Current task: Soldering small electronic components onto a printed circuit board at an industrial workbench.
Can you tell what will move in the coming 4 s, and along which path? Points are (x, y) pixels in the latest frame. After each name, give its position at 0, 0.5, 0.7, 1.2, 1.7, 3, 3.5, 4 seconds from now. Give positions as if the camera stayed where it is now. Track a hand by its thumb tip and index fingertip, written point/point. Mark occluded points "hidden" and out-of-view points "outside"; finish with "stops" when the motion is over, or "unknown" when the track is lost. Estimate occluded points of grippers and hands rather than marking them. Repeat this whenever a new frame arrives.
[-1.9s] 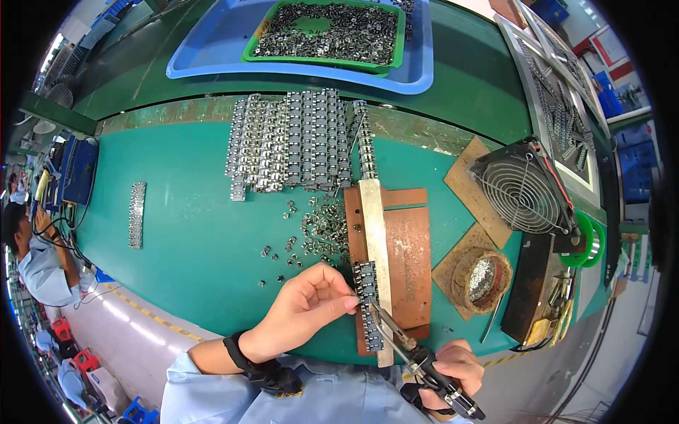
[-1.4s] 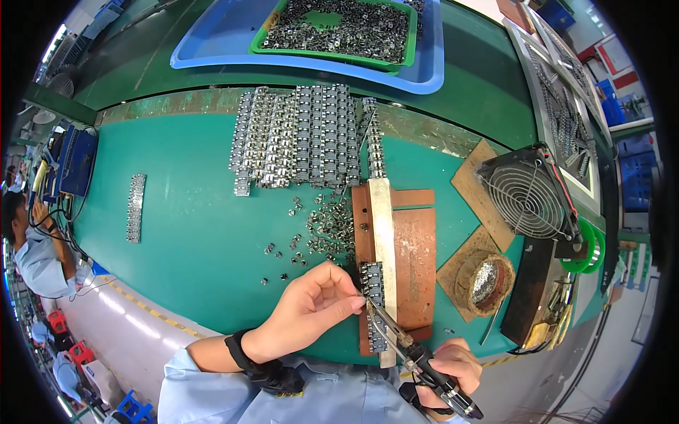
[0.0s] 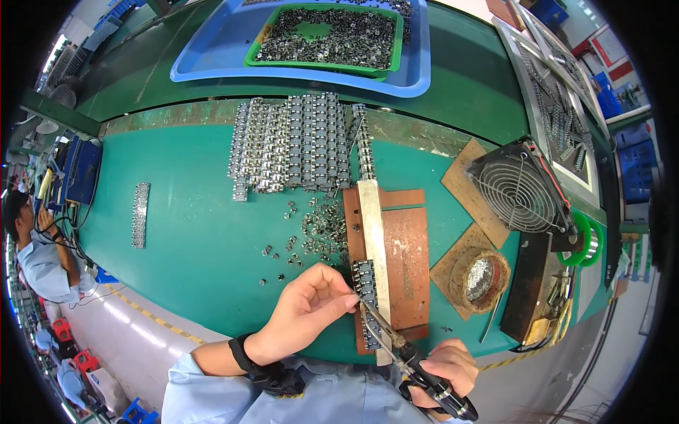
black-handled soldering iron: (414, 361) (418, 360) (447, 332) (447, 330) (444, 345) (423, 355) (426, 355) (439, 350)
left hand: (353, 301)/(345, 295) (350, 300)/(343, 293) (351, 299)/(344, 292) (277, 274)/(275, 271) (348, 305)/(346, 303) (356, 298)/(355, 301) (354, 298)/(355, 301) unknown
right hand: (403, 391)/(426, 364) (406, 385)/(433, 360) (429, 370)/(456, 339) (436, 368)/(456, 332) (431, 373)/(457, 345) (409, 378)/(437, 356) (411, 379)/(441, 355) (419, 377)/(451, 355)

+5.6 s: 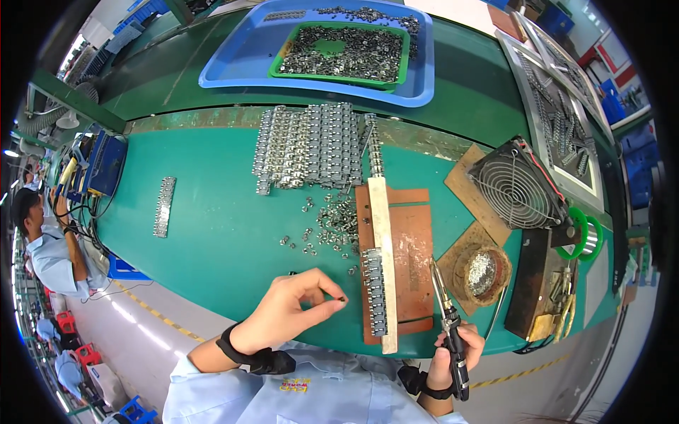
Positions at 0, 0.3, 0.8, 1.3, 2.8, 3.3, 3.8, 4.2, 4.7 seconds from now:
black-handled soldering iron: (451, 323) (449, 324) (450, 326) (457, 329) (419, 352) (418, 353) (446, 350) (472, 338) (448, 329)
small metal component: (343, 299) (362, 291) (367, 294) (366, 293) hidden hidden (367, 293) (367, 292) hidden
left hand: (331, 301)/(327, 294) (355, 298)/(347, 284) (359, 294)/(354, 287) (360, 294)/(362, 298) unknown
right hand: (435, 352)/(461, 328) (434, 352)/(459, 330) (432, 352)/(457, 333) (449, 360)/(469, 332) (409, 381)/(435, 353) (409, 382)/(434, 355) (422, 377)/(454, 355) (452, 354)/(479, 344) (435, 356)/(463, 337)

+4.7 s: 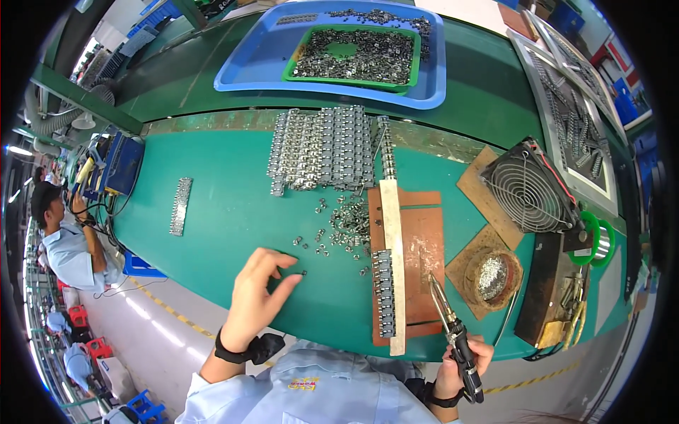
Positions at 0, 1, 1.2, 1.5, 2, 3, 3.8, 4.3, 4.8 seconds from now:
black-handled soldering iron: (456, 334) (452, 335) (453, 336) (452, 336) (437, 359) (431, 362) (433, 357) (434, 359) (429, 362)
small metal component: (303, 272) (373, 302) stops
left hand: (290, 275)/(285, 263) (366, 302)/(363, 291) (367, 307)/(364, 296) (365, 306)/(364, 301) (369, 305)/(370, 300) (371, 303)/(373, 301) unknown
right hand: (442, 360)/(471, 342) (438, 364)/(466, 343) (438, 364)/(466, 343) (436, 364)/(464, 346) (424, 380)/(458, 362) (413, 387)/(447, 368) (418, 381)/(451, 360) (420, 384)/(452, 365) (416, 383)/(447, 365)

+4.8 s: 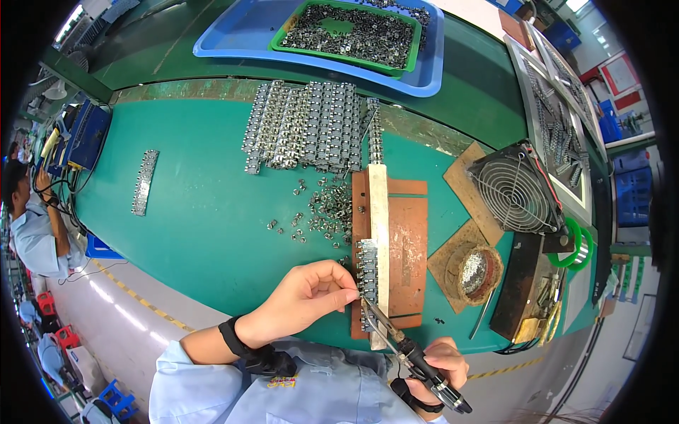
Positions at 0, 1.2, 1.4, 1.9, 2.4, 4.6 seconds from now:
black-handled soldering iron: (412, 355) (442, 325) (441, 324) (439, 326) (438, 325) (412, 361)
small metal component: hidden hidden hidden (323, 279) (356, 302) (360, 305)
left hand: (355, 297)/(353, 292) (265, 238)/(262, 225) (275, 246)/(275, 236) (313, 285)/(312, 277) (348, 305)/(345, 292) (354, 305)/(355, 310)
right hand: (399, 377)/(431, 359) (427, 356)/(461, 332) (426, 356)/(460, 332) (425, 356)/(455, 333) (426, 354)/(453, 332) (401, 390)/(430, 367)

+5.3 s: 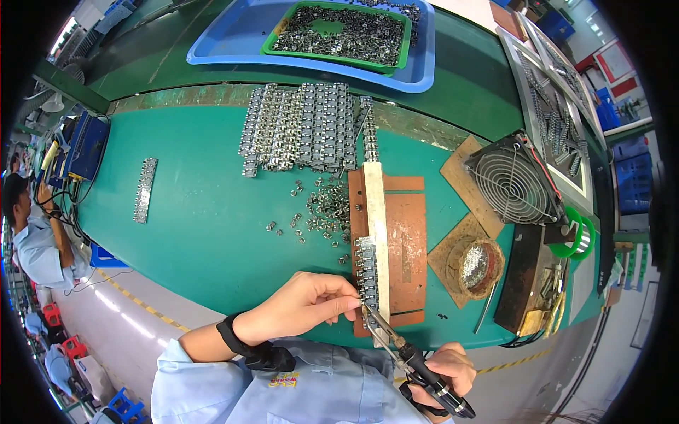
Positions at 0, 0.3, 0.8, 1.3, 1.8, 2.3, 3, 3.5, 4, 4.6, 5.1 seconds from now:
black-handled soldering iron: (414, 359) (470, 342) (451, 322) (450, 315) (447, 316) (444, 316) (445, 317) (446, 317) (448, 316) (416, 364) (414, 363)
small metal component: hidden hidden hidden (273, 231) (312, 282) (346, 306) (356, 305) (361, 306) stops
left hand: (356, 303)/(356, 308) (356, 303)/(357, 308) (299, 275)/(302, 274) (266, 237)/(264, 227) (301, 282)/(309, 272) (334, 308)/(341, 304) (350, 309)/(348, 294) (355, 309)/(351, 295) (356, 310)/(358, 315) stops
right hand: (405, 388)/(434, 363) (442, 368)/(472, 351) (438, 349)/(464, 328) (435, 344)/(459, 323) (433, 342)/(458, 323) (429, 341)/(454, 324) unknown

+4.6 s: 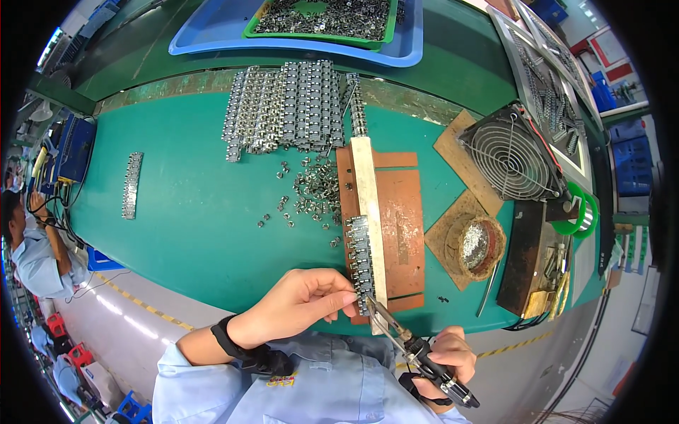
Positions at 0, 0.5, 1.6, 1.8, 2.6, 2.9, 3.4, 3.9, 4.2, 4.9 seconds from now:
black-handled soldering iron: (418, 352) (416, 351) (416, 346) (417, 356) (433, 355) (439, 354) (458, 326) (469, 339) (419, 355) (417, 352)

